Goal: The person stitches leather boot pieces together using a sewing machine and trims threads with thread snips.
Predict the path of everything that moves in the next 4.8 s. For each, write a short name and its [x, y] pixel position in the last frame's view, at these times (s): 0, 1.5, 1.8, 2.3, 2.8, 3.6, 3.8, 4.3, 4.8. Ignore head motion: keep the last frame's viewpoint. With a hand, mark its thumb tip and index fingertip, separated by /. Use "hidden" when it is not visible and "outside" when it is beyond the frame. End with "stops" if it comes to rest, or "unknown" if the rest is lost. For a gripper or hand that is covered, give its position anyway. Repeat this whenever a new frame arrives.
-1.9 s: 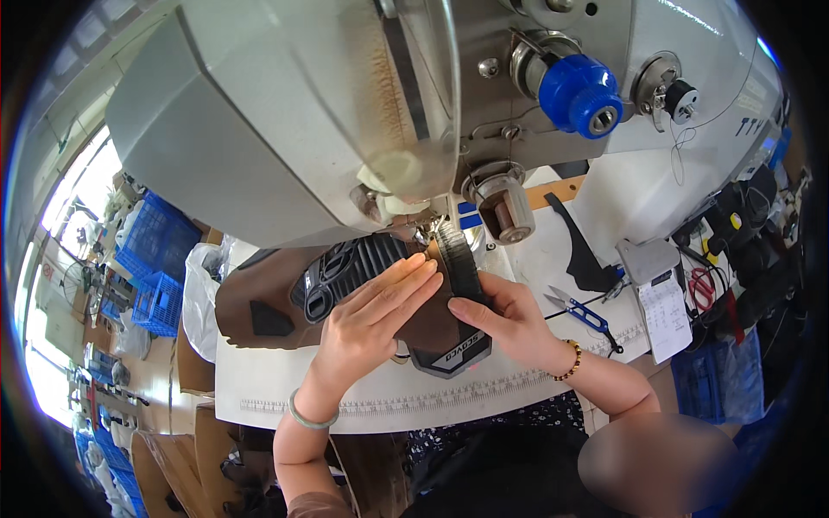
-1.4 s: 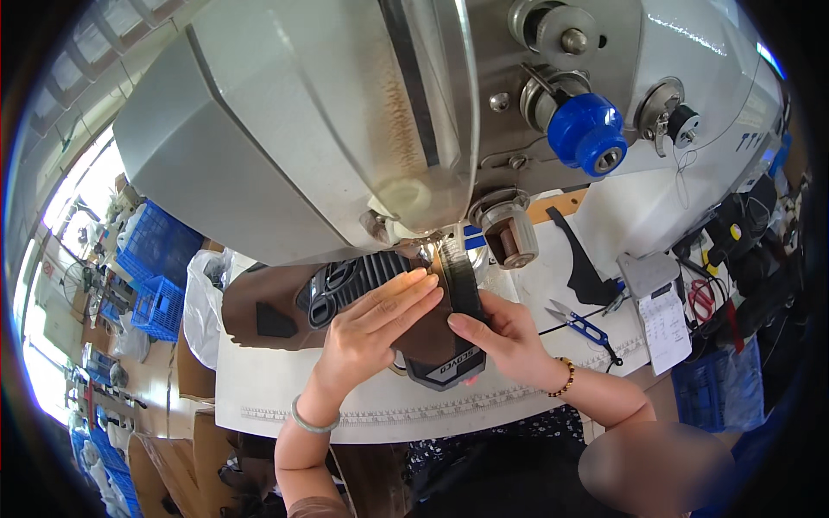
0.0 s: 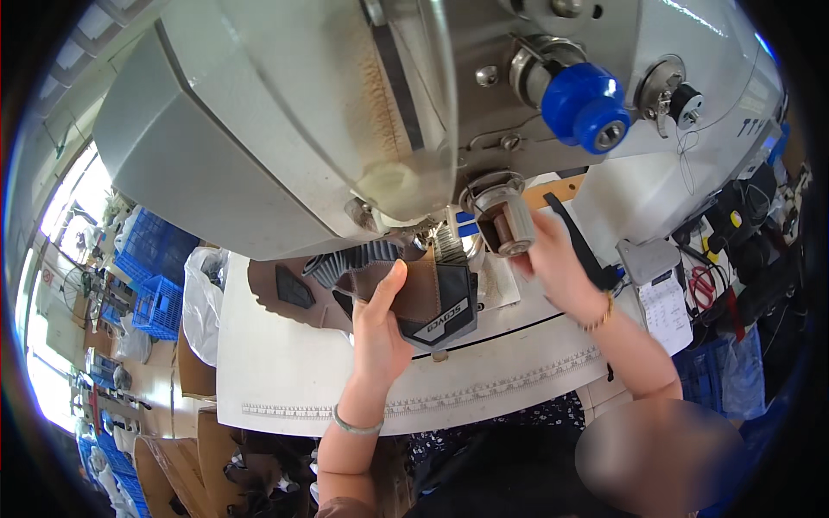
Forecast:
brown and black leather boot upper: [365, 278] [347, 278] [345, 272] [355, 286] [353, 273] [407, 264] [408, 259] [401, 253] [395, 261]
left hand: [380, 264]/[401, 257] [431, 274]/[435, 265] [420, 268]/[425, 262] [455, 281]/[454, 274] [425, 276]/[440, 269] [420, 268]/[420, 249] [421, 265]/[419, 246] [414, 263]/[422, 254] [412, 264]/[421, 253]
right hand: [504, 213]/[496, 240] [472, 222]/[469, 222] [464, 225]/[460, 207] [465, 215]/[463, 206] [467, 220]/[472, 204] [483, 212]/[483, 203] [484, 213]/[483, 207] [482, 209]/[491, 213] [479, 224]/[485, 213]

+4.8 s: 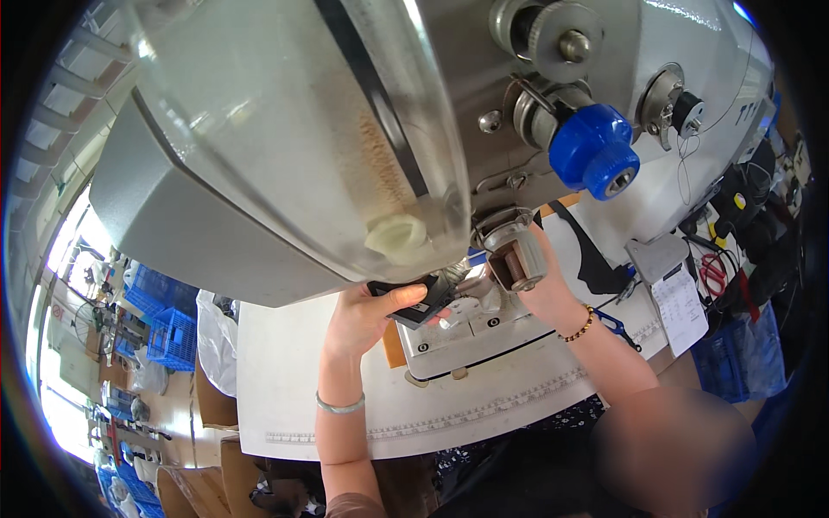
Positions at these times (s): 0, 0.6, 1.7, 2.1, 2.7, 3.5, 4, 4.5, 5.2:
blue-handled thread snips: [609, 322] [586, 313] [475, 319] [480, 313] [474, 305] [465, 303] [462, 305] [466, 302] [475, 299]
left hand: [421, 289]/[428, 277] [418, 281]/[427, 276] [421, 284]/[425, 272] [421, 289]/[428, 277] [412, 278]/[424, 277] [407, 272]/[417, 262] [405, 271]/[417, 259] [403, 275]/[415, 272] [404, 286]/[413, 282]
right hand: [483, 244]/[488, 232] [589, 315]/[599, 307] [489, 330]/[480, 294] [482, 327]/[487, 296] [475, 318]/[478, 286] [469, 313]/[473, 283] [466, 310]/[472, 282] [478, 314]/[476, 283] [478, 308]/[485, 278]

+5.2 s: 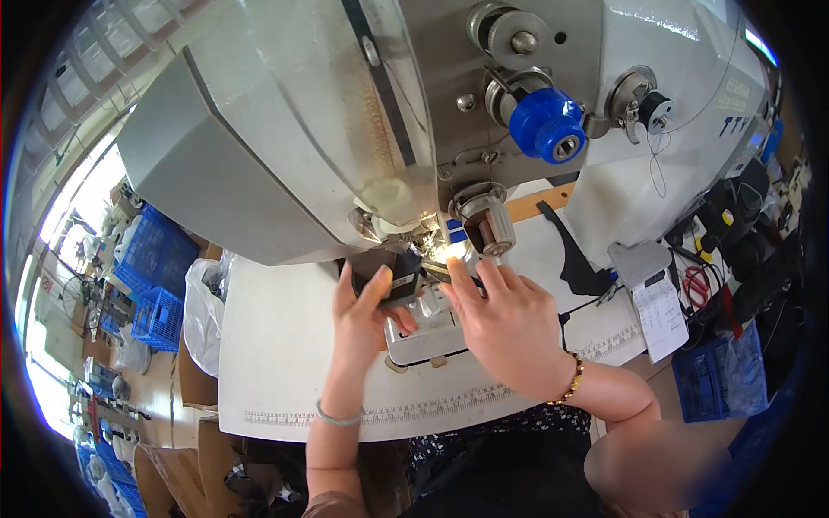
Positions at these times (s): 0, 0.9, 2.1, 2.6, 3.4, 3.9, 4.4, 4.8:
brown and black leather boot upper: [382, 268] [325, 304] [318, 306] [323, 303] [313, 297] [306, 295] [298, 296] [295, 301]
blue-handled thread snips: [453, 277] [460, 279] [464, 333] [468, 331] [456, 323] [449, 317] [443, 316] [442, 318]
left hand: [388, 269]/[397, 267] [398, 296]/[393, 277] [391, 286]/[388, 267] [392, 277]/[399, 263] [384, 270]/[394, 258] [381, 264]/[387, 247] [379, 258]/[386, 243] [362, 250]/[379, 244]
right hand: [457, 295]/[466, 265] [465, 294]/[471, 273] [452, 310]/[439, 291] [464, 304]/[441, 286] [460, 308]/[435, 287] [454, 311]/[424, 286] [449, 310]/[417, 275] [449, 308]/[418, 271]

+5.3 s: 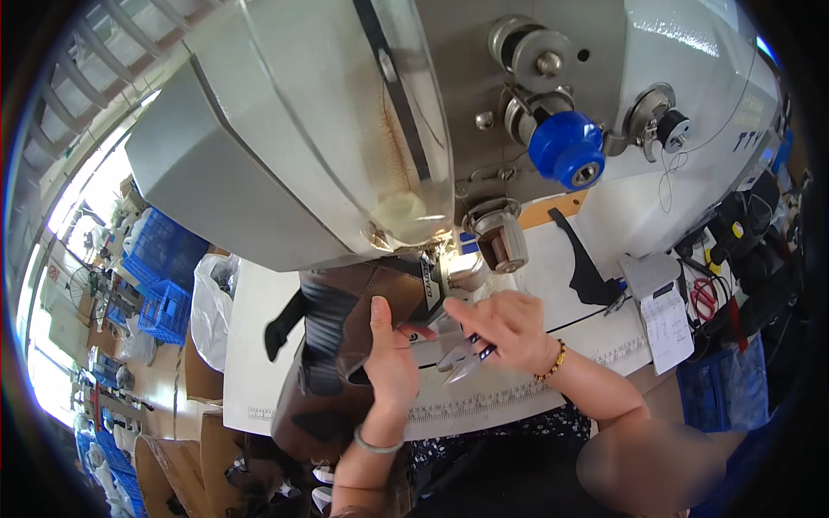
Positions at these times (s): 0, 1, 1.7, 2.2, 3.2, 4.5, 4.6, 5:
brown and black leather boot upper: [343, 337] [350, 357] [354, 366] [350, 359] [348, 355] [378, 383] [385, 390] [434, 404]
blue-handled thread snips: [475, 348] [468, 310] [471, 341] [461, 341] [454, 331] [488, 345] [478, 372] [513, 390]
left hand: [373, 303]/[395, 288] [407, 296]/[390, 249] [411, 293]/[401, 242] unknown
right hand: [475, 329]/[451, 301] [436, 307]/[438, 330] [463, 320]/[442, 299] [459, 322]/[432, 298] [465, 324]/[427, 287] [470, 348]/[460, 309] [460, 382]/[448, 357] [499, 385]/[494, 376]

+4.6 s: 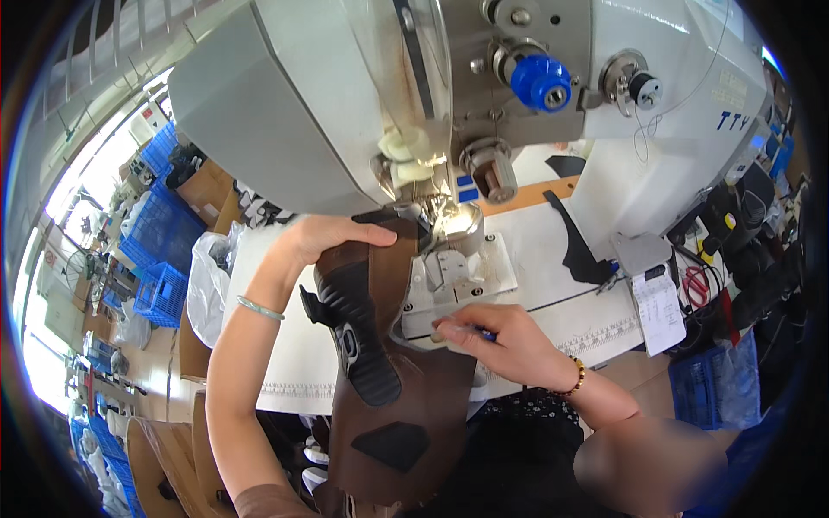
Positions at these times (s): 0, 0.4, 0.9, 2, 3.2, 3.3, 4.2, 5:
brown and black leather boot upper: [382, 350] [430, 363] [425, 350] [422, 340] [498, 320] [498, 313] [487, 308] [458, 306]
blue-handled thread snips: [474, 333] [508, 351] [505, 351] [496, 333] [540, 252] [544, 253] [543, 245] [528, 284]
left hand: [386, 238]/[390, 215] [400, 247]/[400, 241] [416, 240]/[419, 220] [407, 234]/[404, 212] [423, 257]/[429, 252] [419, 258]/[423, 252] [414, 242]/[420, 242] [504, 345]/[395, 277]
right hand: [456, 342]/[445, 318] [495, 346]/[490, 335] [488, 341]/[502, 335] [484, 328]/[490, 320] [521, 271]/[521, 277] [519, 272]/[526, 280] [518, 258]/[530, 264] [495, 293]/[509, 294]

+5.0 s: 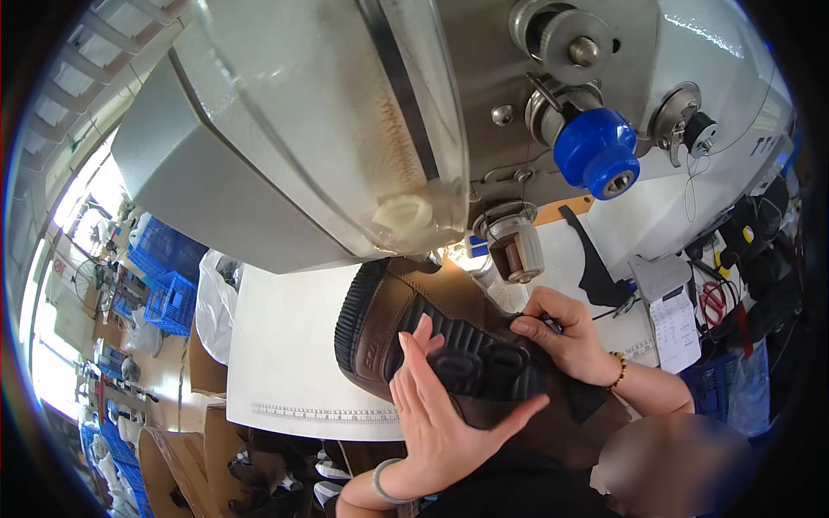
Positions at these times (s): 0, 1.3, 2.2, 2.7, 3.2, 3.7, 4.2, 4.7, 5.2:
brown and black leather boot upper: [473, 350] [436, 362] [436, 354] [448, 351] [439, 349] [438, 350] [432, 348] [423, 344] [407, 337]
blue-handled thread snips: [547, 321] [495, 355] [495, 324] [512, 312] [504, 325] [508, 315] [518, 314] [508, 312] [508, 317]
left hand: [520, 390]/[406, 330] [387, 371]/[350, 333] [387, 337]/[351, 297] [393, 336]/[353, 299] [381, 325]/[349, 283] [377, 315]/[348, 276] [368, 308]/[337, 272] [364, 284]/[341, 252] [354, 249]/[358, 243]
right hand: [512, 332]/[526, 331] [462, 342]/[482, 344] [461, 314]/[479, 311] [476, 311]/[491, 307] [484, 315]/[480, 310] [478, 316]/[478, 304] [499, 319]/[490, 311] [475, 311]/[481, 306] [474, 320]/[482, 309]

